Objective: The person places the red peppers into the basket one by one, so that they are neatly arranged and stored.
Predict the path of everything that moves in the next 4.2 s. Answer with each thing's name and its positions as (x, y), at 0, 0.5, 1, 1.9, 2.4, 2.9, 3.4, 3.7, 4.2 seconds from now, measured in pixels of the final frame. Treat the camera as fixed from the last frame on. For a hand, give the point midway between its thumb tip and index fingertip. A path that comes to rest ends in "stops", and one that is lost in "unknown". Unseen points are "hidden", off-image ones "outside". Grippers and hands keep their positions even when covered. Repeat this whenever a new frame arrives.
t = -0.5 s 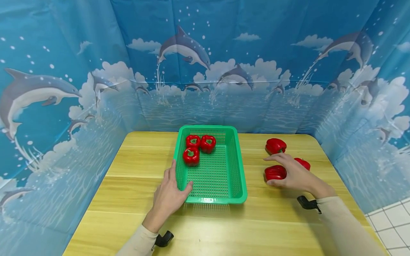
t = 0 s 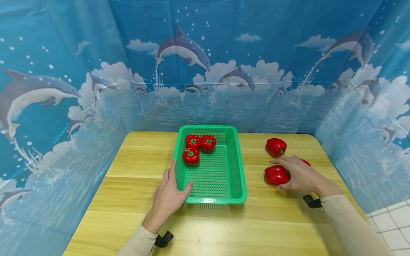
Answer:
red bell pepper: (276, 175) (276, 174) (274, 174) (268, 169) (264, 168) (261, 167) (260, 164) (258, 161) (254, 156)
right hand: (279, 175) (280, 176) (277, 174) (272, 169) (269, 167) (267, 167) (264, 163) (263, 160) (260, 154)

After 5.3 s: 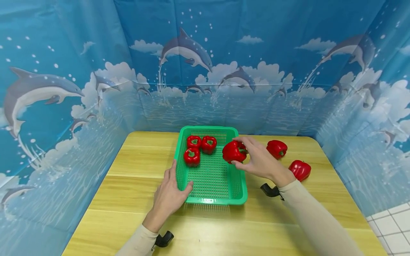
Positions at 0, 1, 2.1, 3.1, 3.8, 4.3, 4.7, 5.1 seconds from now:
red bell pepper: (234, 152) (214, 152) (209, 157) stops
right hand: (239, 151) (218, 151) (214, 155) (216, 153) (223, 150) (228, 148) (234, 146) (243, 144)

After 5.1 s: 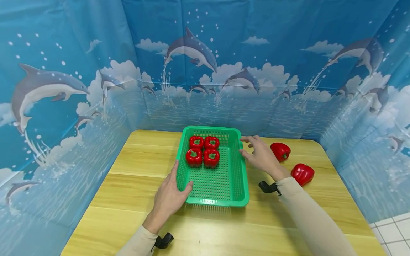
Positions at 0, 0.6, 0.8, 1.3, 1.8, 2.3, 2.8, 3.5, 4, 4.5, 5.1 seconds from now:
red bell pepper: (280, 151) (280, 151) (280, 151) (280, 151) (278, 150) (276, 149) (274, 150) (271, 152) (267, 153) (261, 153) (255, 153)
right hand: (246, 145) (267, 144) (273, 144) (278, 144) (278, 145) (280, 146) (278, 148) (276, 149) (271, 150) (265, 150) (260, 150)

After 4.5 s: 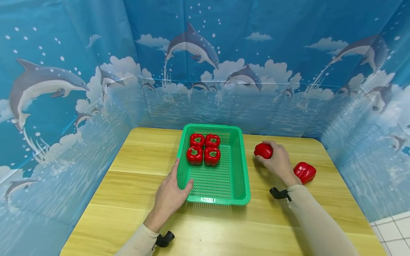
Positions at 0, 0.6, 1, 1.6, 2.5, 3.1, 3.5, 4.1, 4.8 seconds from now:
red bell pepper: (263, 151) (257, 151) (253, 151) (245, 153) (224, 159) (206, 163) (198, 169) (193, 172) (193, 171)
right hand: (266, 149) (262, 148) (258, 148) (251, 150) (228, 157) (211, 163) (202, 170) (199, 167) (201, 172)

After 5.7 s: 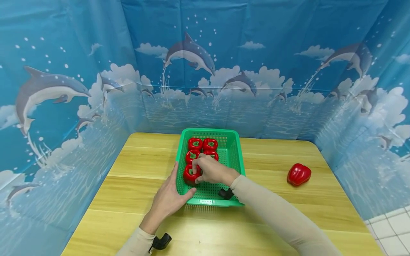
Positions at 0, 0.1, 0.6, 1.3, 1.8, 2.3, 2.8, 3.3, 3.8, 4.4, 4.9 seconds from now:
red bell pepper: (299, 174) (299, 174) (299, 174) (299, 174) (299, 174) (299, 174) (299, 174) (298, 170) (297, 169) (296, 169) (292, 169)
right hand: (202, 180) (202, 179) (206, 178) (231, 166) (257, 162) (277, 162) (288, 167) (297, 168) (301, 168) (300, 168) (295, 168)

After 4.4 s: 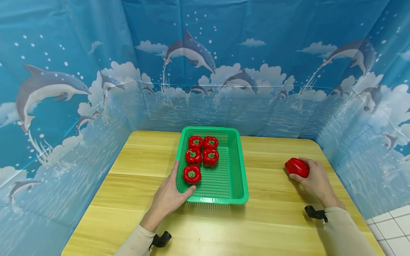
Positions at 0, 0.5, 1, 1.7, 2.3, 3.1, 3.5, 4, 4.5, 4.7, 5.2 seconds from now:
red bell pepper: (297, 168) (293, 168) (288, 168) (282, 167) (272, 164) (259, 162) (254, 160) (248, 158) (241, 158) (239, 159) (236, 160)
right hand: (302, 167) (296, 167) (292, 167) (285, 166) (275, 163) (263, 161) (259, 159) (253, 157) (247, 157) (244, 158) (239, 159)

